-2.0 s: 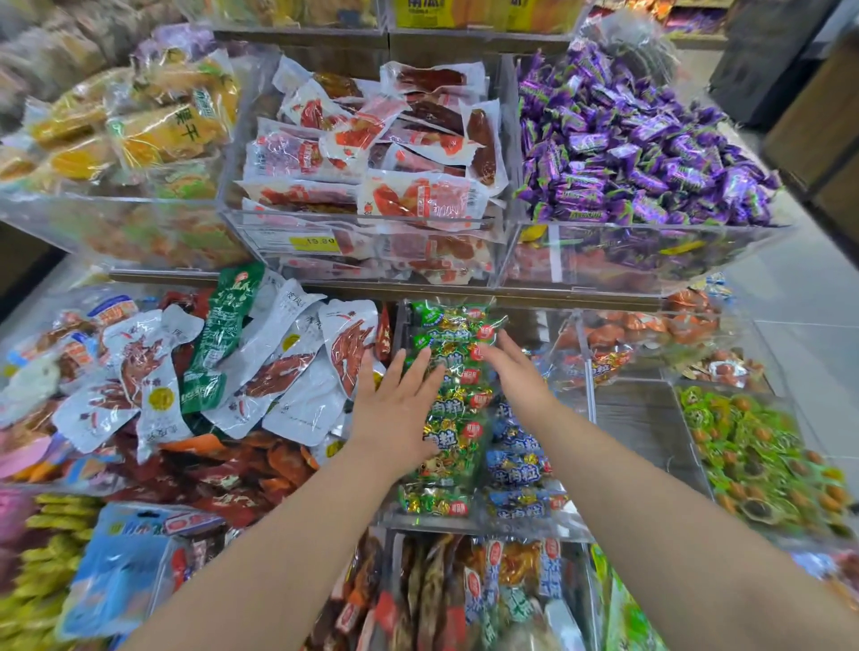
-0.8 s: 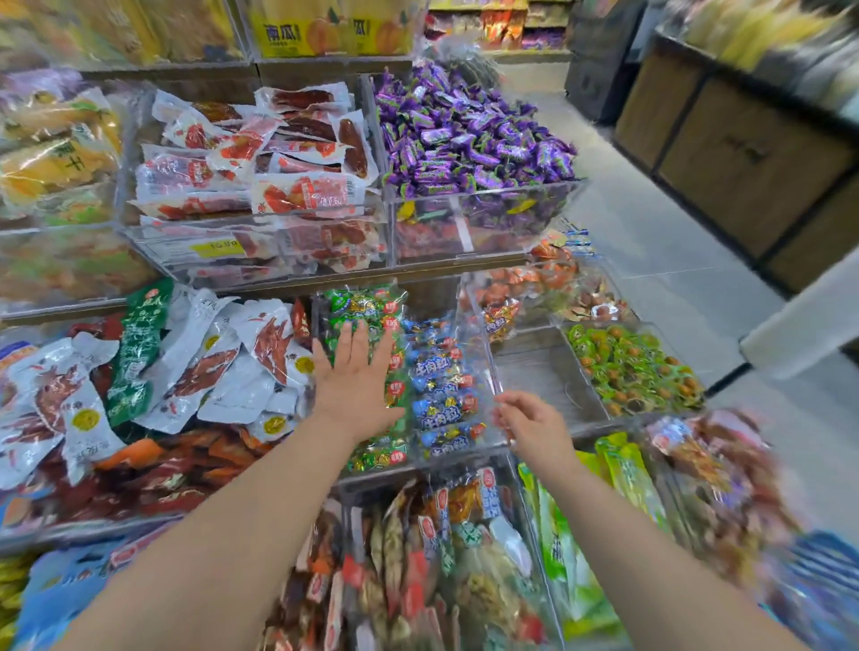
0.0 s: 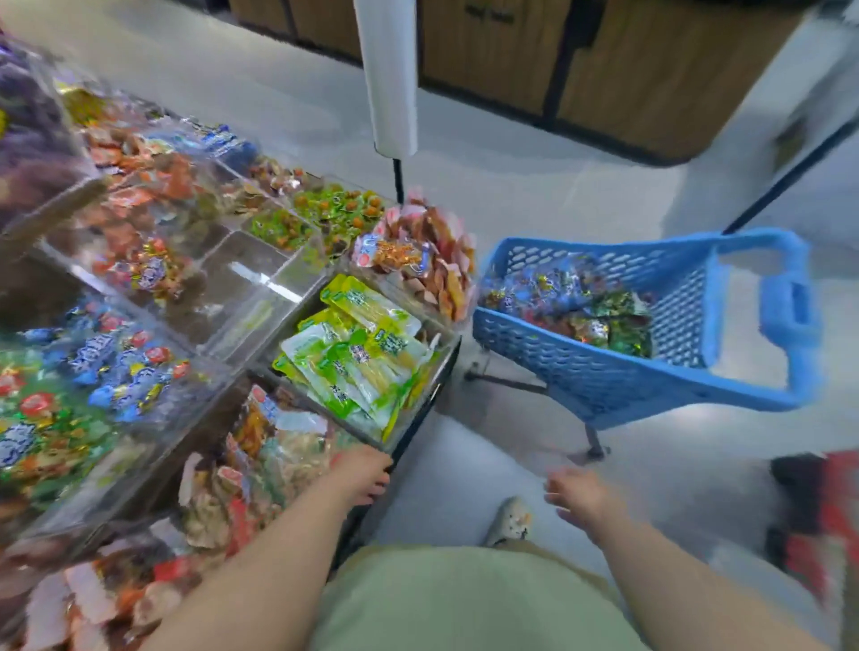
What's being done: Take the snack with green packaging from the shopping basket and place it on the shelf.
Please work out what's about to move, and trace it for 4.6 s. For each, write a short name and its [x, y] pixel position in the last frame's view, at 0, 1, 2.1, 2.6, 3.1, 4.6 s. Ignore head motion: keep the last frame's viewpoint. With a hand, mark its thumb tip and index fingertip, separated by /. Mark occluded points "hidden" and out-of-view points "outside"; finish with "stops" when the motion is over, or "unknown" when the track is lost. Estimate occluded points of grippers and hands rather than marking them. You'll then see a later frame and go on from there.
green snack packet: [625, 338] [625, 338] [623, 339] [604, 315] [540, 296] [540, 295]
green snack packet: [617, 307] [617, 307] [617, 307] [617, 307] [612, 307] [537, 306]
left hand: [384, 465]/[386, 468] [501, 301]/[496, 311] [549, 310]/[549, 318] [583, 289]/[572, 304] [546, 279]/[534, 289] [542, 286]/[537, 285]
right hand: [553, 483]/[554, 481] [649, 388]/[649, 383] [628, 336]/[618, 346] [613, 313]/[610, 320] [623, 304]/[617, 316] [604, 338]/[623, 364]

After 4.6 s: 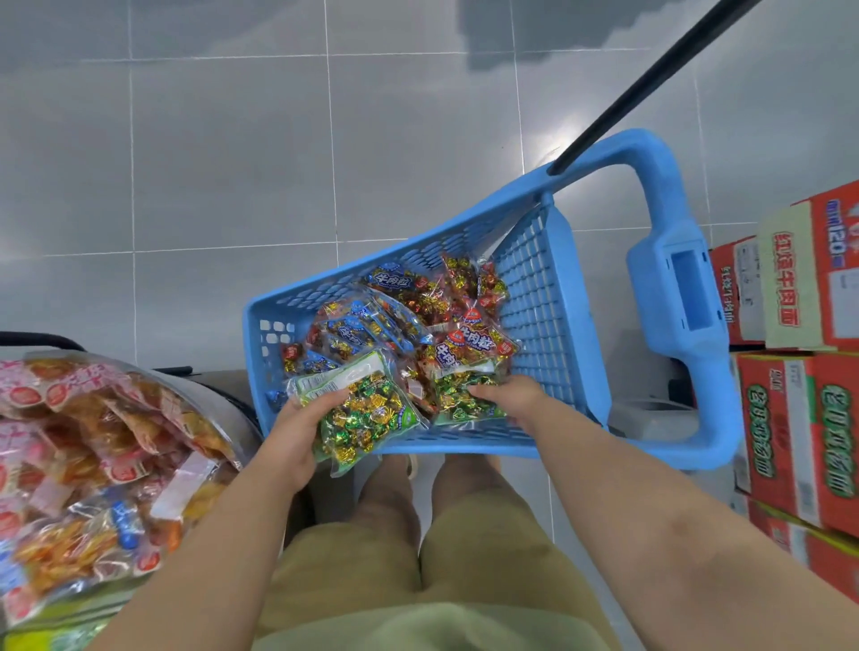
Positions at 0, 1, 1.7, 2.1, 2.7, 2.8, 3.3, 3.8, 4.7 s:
green snack packet: [360, 413] outside outside outside outside outside outside outside outside
green snack packet: [464, 395] [298, 529] outside outside hidden outside outside outside outside
left hand: [347, 395]/[341, 384] outside outside outside outside outside outside outside outside
right hand: [466, 385]/[501, 382] [323, 506]/[315, 503] outside unknown

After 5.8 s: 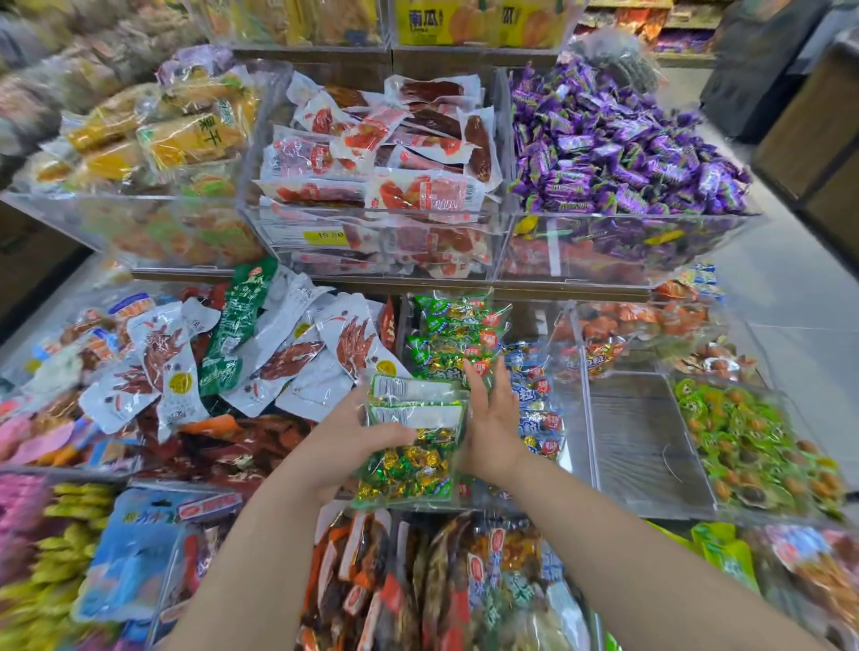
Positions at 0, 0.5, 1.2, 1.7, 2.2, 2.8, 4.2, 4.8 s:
green snack packet: [416, 389] [446, 389] [487, 399] [342, 388] [406, 479] [456, 457] [534, 437] [449, 474]
green snack packet: [409, 452] [450, 456] [507, 464] [452, 454] [454, 443] stops
left hand: [419, 427]/[398, 370] [458, 453]/[420, 372] [471, 394]/[474, 378] [290, 350]/[266, 364] [399, 432]/[406, 438] [445, 465]/[451, 440] [467, 493]/[486, 395] [412, 453]/[426, 381]
right hand: [440, 454]/[465, 360] [519, 410]/[511, 409] [536, 457]/[518, 449] [469, 463]/[472, 424] [452, 438]/[483, 365] [457, 446]/[484, 360] [565, 449]/[550, 410] [471, 485]/[466, 463]

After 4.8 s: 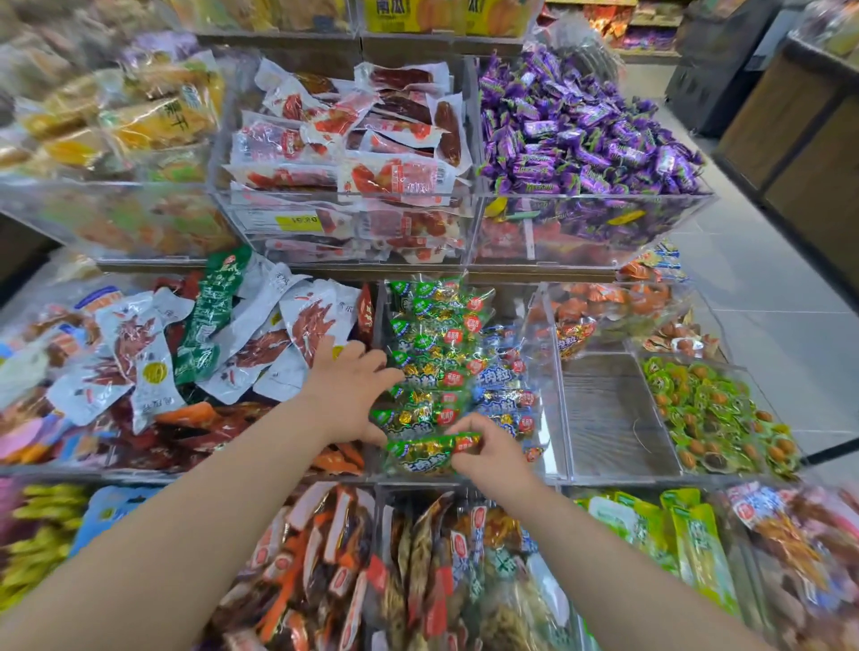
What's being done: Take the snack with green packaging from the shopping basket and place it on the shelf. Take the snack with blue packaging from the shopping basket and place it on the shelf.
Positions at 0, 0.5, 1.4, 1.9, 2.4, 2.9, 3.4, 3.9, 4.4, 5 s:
left hand: [393, 433]/[405, 363] [381, 419]/[398, 362] [448, 459]/[475, 386] [447, 456]/[439, 346] [445, 462]/[439, 351] [450, 482]/[445, 355] [591, 581]/[594, 598] outside outside outside
right hand: [451, 460]/[445, 439] [411, 468]/[443, 435] [437, 300]/[457, 297] [455, 351]/[444, 360] [445, 292]/[448, 296] [539, 385]/[530, 380] outside outside outside outside

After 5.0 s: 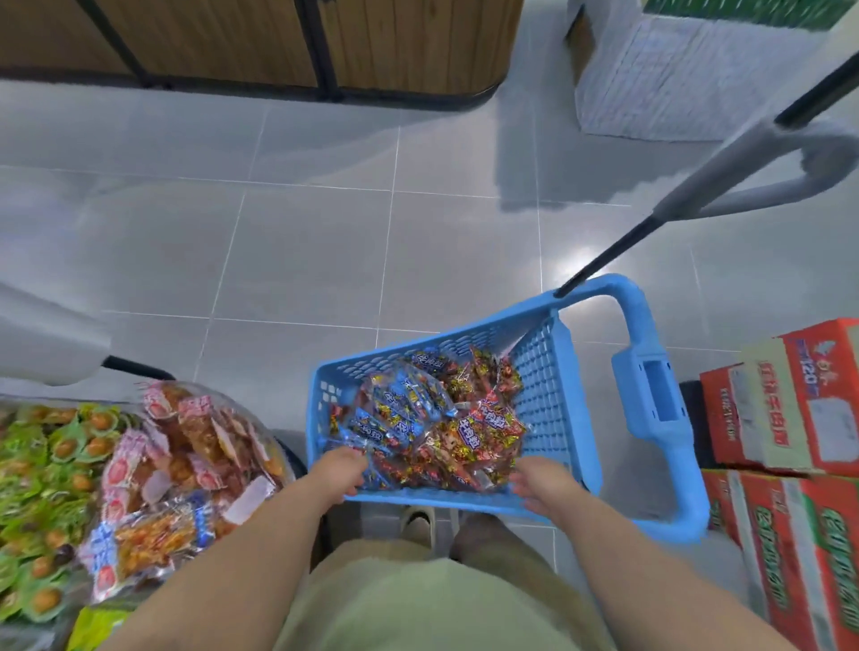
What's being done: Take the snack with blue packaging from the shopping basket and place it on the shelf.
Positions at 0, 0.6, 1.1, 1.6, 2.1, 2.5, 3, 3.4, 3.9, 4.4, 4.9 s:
blue snack packet: [421, 389] [424, 387] [454, 364] [390, 413] [341, 437] [339, 421] [358, 421] hidden hidden hidden hidden
blue snack packet: [399, 399] [399, 399] [399, 399] [399, 399] [420, 390] [448, 366] [402, 449] [362, 455] [355, 444] [343, 455] outside
blue snack packet: hidden hidden hidden hidden [383, 351] [383, 351] [383, 351] [383, 351] [397, 350] [364, 465] outside
left hand: [358, 461]/[361, 468] [386, 451]/[392, 458] [389, 388]/[385, 380] [391, 416]/[383, 401] [339, 423]/[336, 421] [339, 403]/[326, 403] [386, 411]/[381, 407] [363, 446]/[349, 436] [351, 433]/[344, 430] [343, 434]/[324, 431] outside
right hand: [520, 468]/[520, 471] [442, 408]/[450, 392] [461, 372]/[464, 371] [431, 372]/[431, 376] [435, 387]/[436, 388] [468, 356]/[458, 363] [396, 410]/[405, 417] [448, 390]/[453, 378] [449, 384]/[457, 386] [431, 400]/[427, 405] [302, 648]/[284, 599]

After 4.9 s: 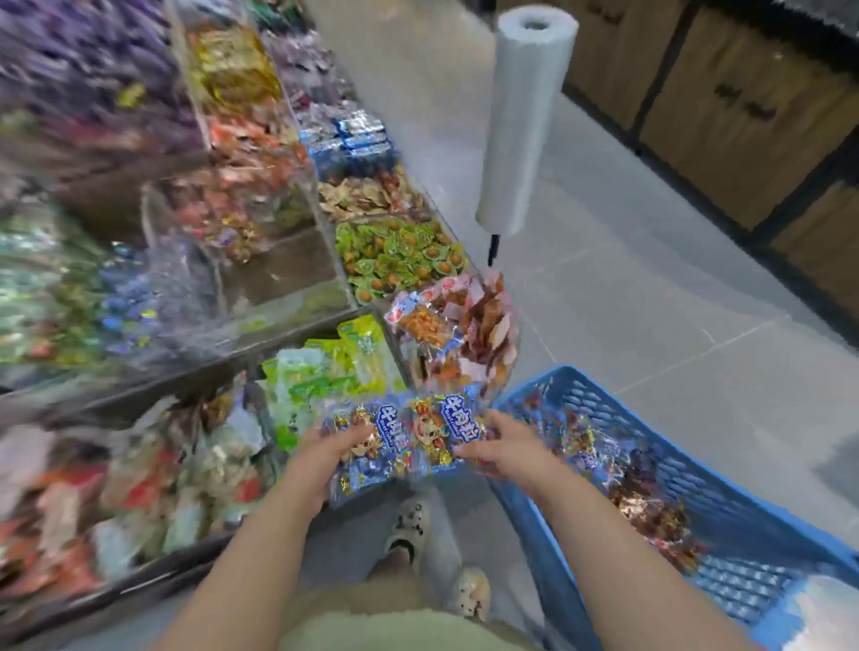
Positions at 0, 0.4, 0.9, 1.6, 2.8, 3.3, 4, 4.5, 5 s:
blue snack packet: [368, 443] [138, 471] outside outside outside outside [102, 232] [78, 228] [101, 235]
blue snack packet: [447, 430] [192, 446] [28, 347] [60, 216] [52, 203] [68, 230] [89, 265] stops
left hand: [382, 432]/[355, 426] [136, 453]/[117, 453] outside outside outside outside outside outside outside
right hand: [450, 450]/[468, 422] [261, 436]/[283, 394] [116, 339]/[163, 316] [123, 220]/[121, 212] [97, 232]/[83, 236] [8, 235]/[34, 217] [126, 209]/[120, 208] [125, 255]/[106, 217] [156, 250]/[122, 233]

